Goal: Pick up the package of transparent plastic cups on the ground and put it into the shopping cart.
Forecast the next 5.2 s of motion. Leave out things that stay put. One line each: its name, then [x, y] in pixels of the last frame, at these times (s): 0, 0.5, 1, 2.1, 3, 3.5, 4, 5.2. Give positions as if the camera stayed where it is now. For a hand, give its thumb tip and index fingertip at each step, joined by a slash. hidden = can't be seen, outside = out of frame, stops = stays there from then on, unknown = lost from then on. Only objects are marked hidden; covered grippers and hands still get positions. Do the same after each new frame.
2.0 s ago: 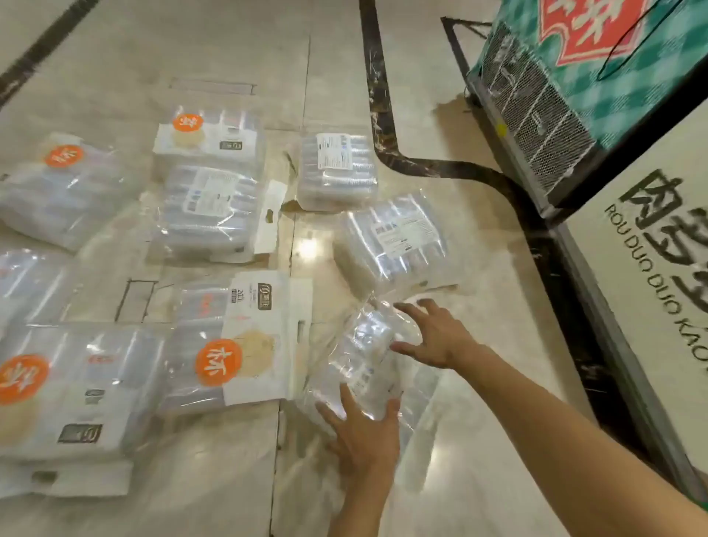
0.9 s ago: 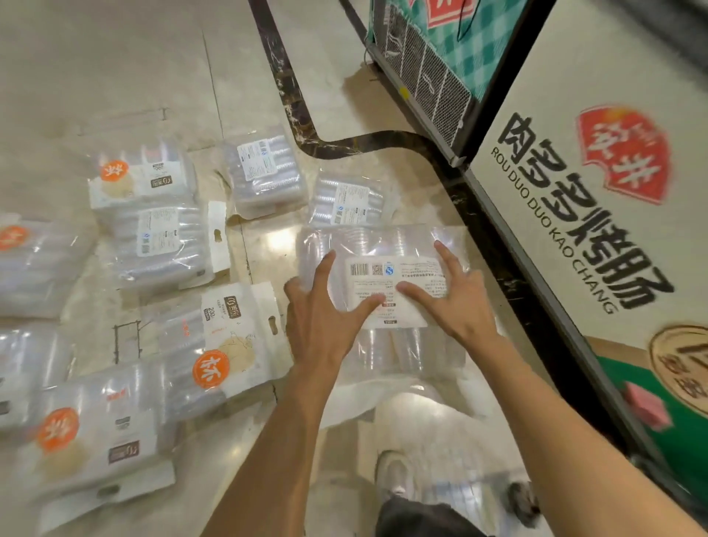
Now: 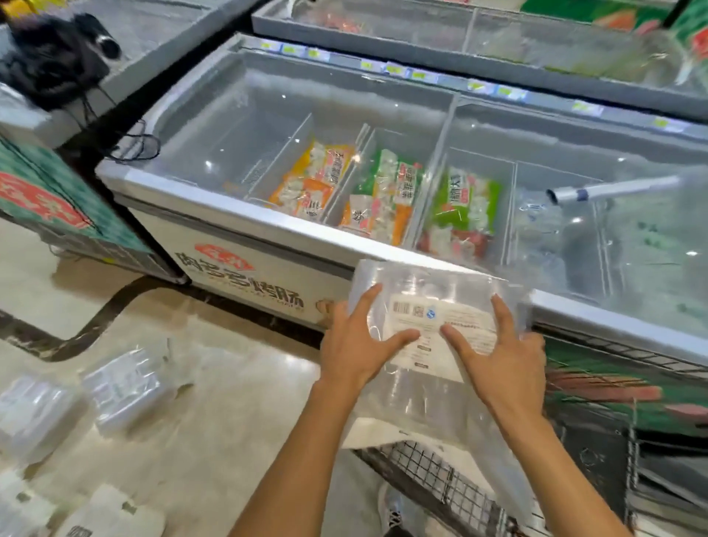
clear pack of plastic cups with white label: [437, 357] [423, 370] [419, 375] hidden hidden hidden hidden [401, 346]
clear pack of plastic cups with white label: [127, 387] [127, 387] [127, 387] [127, 387] [127, 387] [129, 386] [124, 380] outside
left hand: [421, 331]/[380, 281] [420, 352]/[396, 318] [411, 353]/[391, 326] outside [104, 378]/[94, 402] [120, 388]/[96, 395] [111, 378]/[77, 388] outside
right hand: [448, 325]/[498, 293] [438, 353]/[470, 343] [421, 364]/[455, 352] [57, 325]/[81, 287] [94, 370]/[89, 353] [123, 377]/[130, 349] [113, 368]/[117, 339] outside

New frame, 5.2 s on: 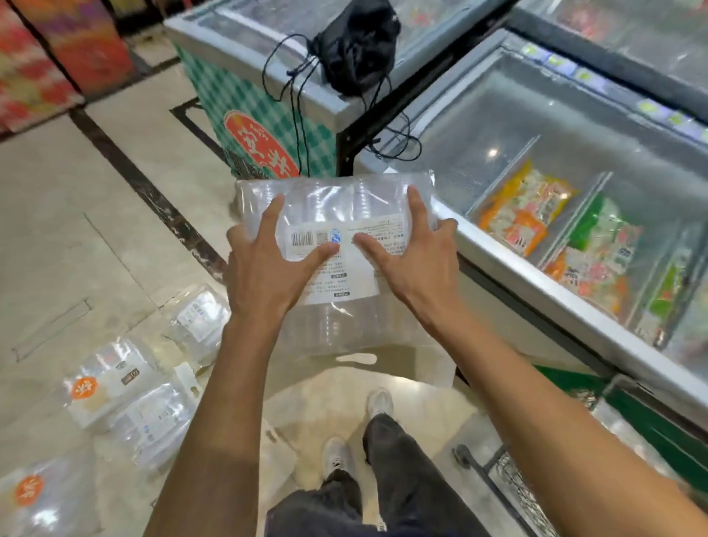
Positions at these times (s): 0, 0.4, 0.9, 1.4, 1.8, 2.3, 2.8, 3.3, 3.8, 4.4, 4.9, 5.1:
clear pack of plastic cups with white label: [341, 266] [551, 329] outside outside [673, 479] [676, 481] [668, 467] stops
left hand: [339, 242]/[280, 193] [594, 309]/[521, 218] outside outside [703, 475]/[674, 410] [696, 470]/[672, 410] outside/[670, 346] [482, 340]/[412, 281] [196, 292]/[124, 282] [89, 265]/[48, 286] [152, 295]/[138, 315] [194, 304]/[182, 322]
right hand: [359, 232]/[415, 187] [617, 306]/[701, 268] outside outside outside [703, 476]/outside outside [498, 319]/[533, 271] [233, 256]/[250, 209] [87, 244]/[86, 216] [145, 291]/[140, 280] [177, 304]/[168, 297]

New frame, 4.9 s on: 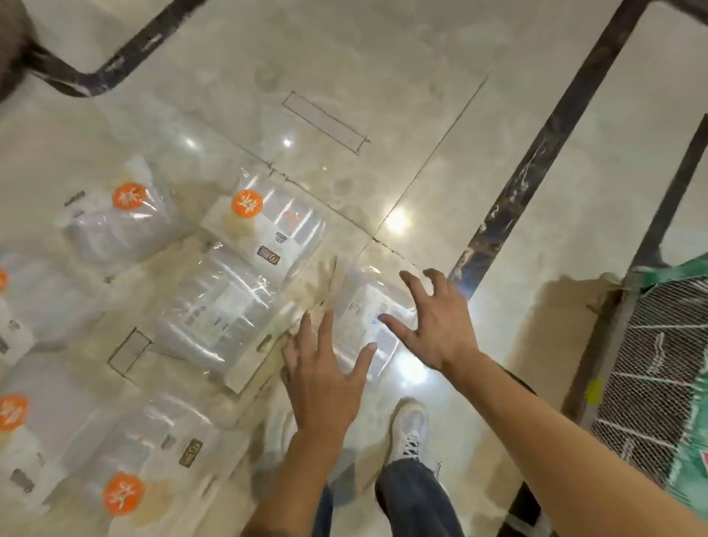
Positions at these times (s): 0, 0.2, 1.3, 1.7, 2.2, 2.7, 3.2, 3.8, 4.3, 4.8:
clear pack of plastic cups with white label: [371, 321] [371, 321] [370, 327] [401, 317] outside hidden hidden hidden hidden hidden
left hand: [374, 343]/[331, 312] [382, 349]/[349, 329] [367, 333]/[339, 304] [398, 325]/[367, 281] outside unknown
right hand: [381, 313]/[404, 277] [377, 313]/[388, 282] [374, 325]/[401, 300] [411, 314]/[452, 288] outside unknown

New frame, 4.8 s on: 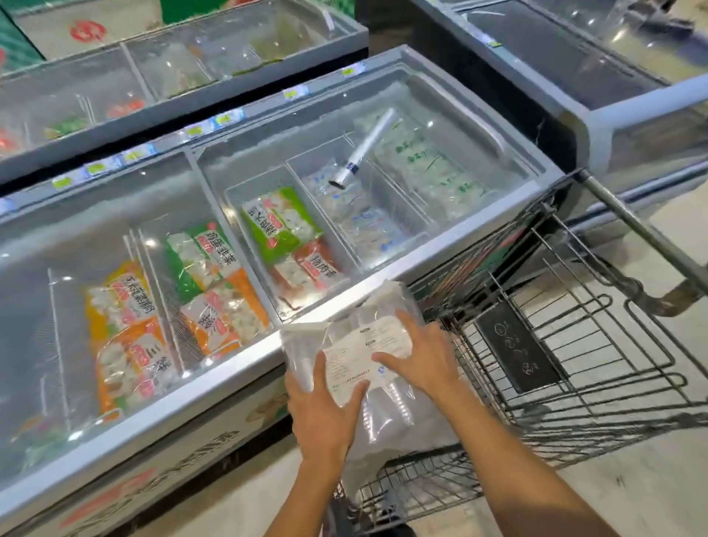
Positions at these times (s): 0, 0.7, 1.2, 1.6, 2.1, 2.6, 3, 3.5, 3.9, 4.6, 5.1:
clear pack of plastic cups with white label: [367, 376] [364, 379] [383, 385] stops
left hand: [370, 378]/[321, 348] [362, 375]/[316, 347] [358, 367]/[294, 348] [269, 520]/[146, 531] unknown
right hand: [372, 355]/[400, 310] [380, 361]/[410, 315] [368, 346]/[382, 295] [261, 482]/[247, 384] unknown

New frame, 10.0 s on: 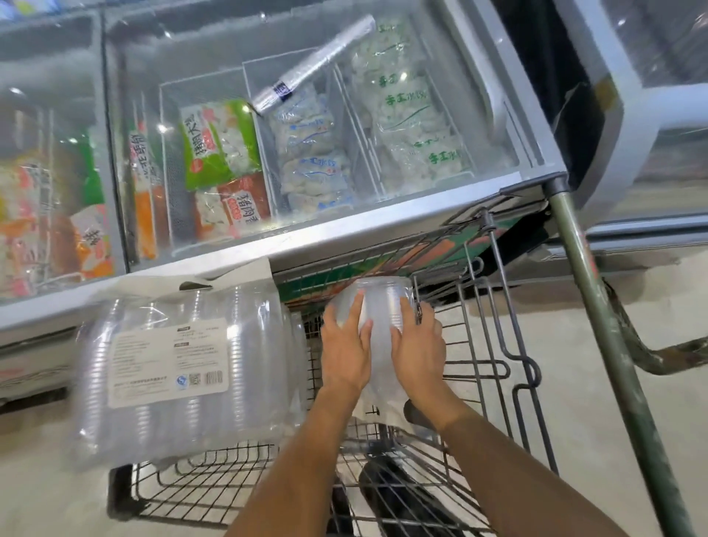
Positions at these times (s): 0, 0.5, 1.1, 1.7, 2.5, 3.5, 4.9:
clear pack of plastic cups with orange logo: [376, 343] [333, 447] [333, 447] hidden hidden hidden hidden
left hand: [366, 316]/[357, 289] [186, 401]/[130, 341] unknown
right hand: [395, 326]/[408, 296] [280, 369]/[310, 304] unknown

